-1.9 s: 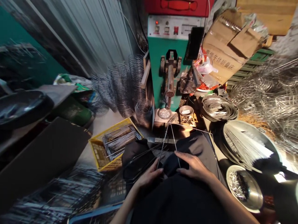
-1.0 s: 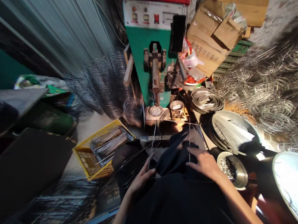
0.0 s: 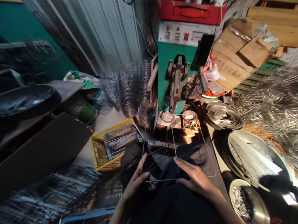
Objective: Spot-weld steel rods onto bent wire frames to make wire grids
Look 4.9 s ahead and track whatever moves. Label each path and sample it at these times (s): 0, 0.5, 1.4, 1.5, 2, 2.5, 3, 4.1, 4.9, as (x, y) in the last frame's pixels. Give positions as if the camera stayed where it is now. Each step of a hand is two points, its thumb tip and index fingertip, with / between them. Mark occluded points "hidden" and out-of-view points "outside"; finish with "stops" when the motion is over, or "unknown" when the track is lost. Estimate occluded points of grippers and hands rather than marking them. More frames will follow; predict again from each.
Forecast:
rectangular bent wire frame: (177, 148) (177, 146) (180, 144) (179, 144) (178, 144) (178, 143) (174, 132) (169, 97) (169, 122)
straight steel rod: (175, 148) (175, 147) (178, 145) (178, 145) (178, 144) (178, 144) (176, 133) (169, 97) (170, 122)
left hand: (150, 171)/(145, 155) (150, 170)/(146, 155) (153, 168)/(148, 153) (153, 168)/(148, 153) (151, 168)/(146, 153) (151, 167)/(147, 153) (152, 154)/(146, 140) (152, 111)/(149, 105) (150, 137)/(148, 125)
right hand: (180, 180)/(173, 159) (180, 179)/(173, 158) (184, 176)/(176, 156) (184, 176)/(176, 156) (184, 175)/(176, 156) (183, 173)/(176, 155) (179, 158)/(177, 141) (177, 110)/(178, 104) (196, 135)/(194, 136)

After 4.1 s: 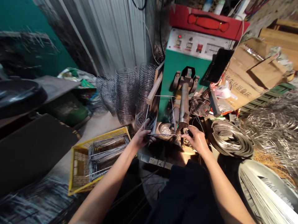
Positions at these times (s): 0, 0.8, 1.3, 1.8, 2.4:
rectangular bent wire frame: (174, 116) (171, 150) (175, 207) (208, 192) (180, 191)
straight steel rod: (174, 116) (172, 150) (176, 209) hidden hidden
left hand: (151, 132)/(148, 121) (143, 175)/(143, 151) (128, 172)/(137, 163) (166, 192)/(163, 192) (152, 188)/(149, 190)
right hand: (183, 135)/(184, 126) (207, 176)/(203, 173) outside (270, 207)/(274, 188) (212, 196)/(210, 202)

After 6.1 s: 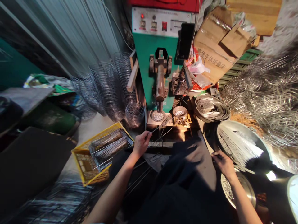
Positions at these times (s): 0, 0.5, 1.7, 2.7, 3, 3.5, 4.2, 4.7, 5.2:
rectangular bent wire frame: (160, 128) (158, 125) (160, 117) (159, 115) (160, 116) (161, 113) (162, 114) (99, 149) (108, 148)
short steel pin: (214, 154) (208, 142) (161, 119) (159, 114) (160, 114) (163, 112) hidden hidden hidden
left hand: (151, 134)/(152, 137) (148, 132)/(149, 135) (147, 131)/(149, 133) (145, 128)/(148, 131) (146, 128)/(148, 131) (147, 122)/(149, 127) (149, 121)/(151, 124) (76, 150)/(84, 149) (99, 162)/(95, 162)
right hand: (211, 155)/(213, 156) (207, 142)/(209, 145) (160, 117)/(162, 120) (159, 114)/(160, 118) (159, 114)/(162, 119) (163, 112)/(165, 116) (165, 119)/(167, 124) (159, 156)/(160, 158) (159, 159)/(160, 160)

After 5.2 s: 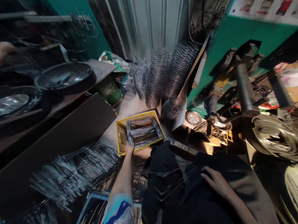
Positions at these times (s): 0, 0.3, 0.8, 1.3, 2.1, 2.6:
left hand: (136, 141)/(133, 140) (137, 146)/(135, 144) (134, 148)/(133, 147) (138, 152)/(135, 149) (172, 177)/(174, 171) (177, 158)/(174, 159)
right hand: (202, 173)/(200, 174) (201, 176)/(200, 176) (198, 173)/(198, 174) (198, 174)/(197, 173) (233, 178)/(228, 174) (285, 187)/(279, 184)

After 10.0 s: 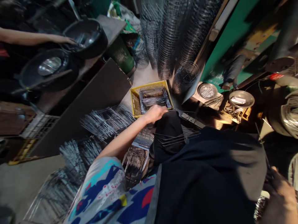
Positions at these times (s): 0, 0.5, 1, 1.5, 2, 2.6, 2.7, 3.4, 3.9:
rectangular bent wire frame: (176, 118) (181, 119) (172, 112) (177, 111) (174, 107) (187, 121) (186, 121) (163, 86) (146, 108)
straight steel rod: hidden hidden (262, 152) (260, 149) (240, 138) (216, 125) (212, 122) (191, 132) (228, 140)
left hand: (168, 111)/(164, 115) (166, 115)/(164, 116) (163, 109)/(160, 112) (165, 114)/(162, 116) (160, 116)/(159, 117) (173, 125)/(172, 127) (172, 124)/(171, 127) (155, 98)/(155, 101) (122, 93)/(127, 96)

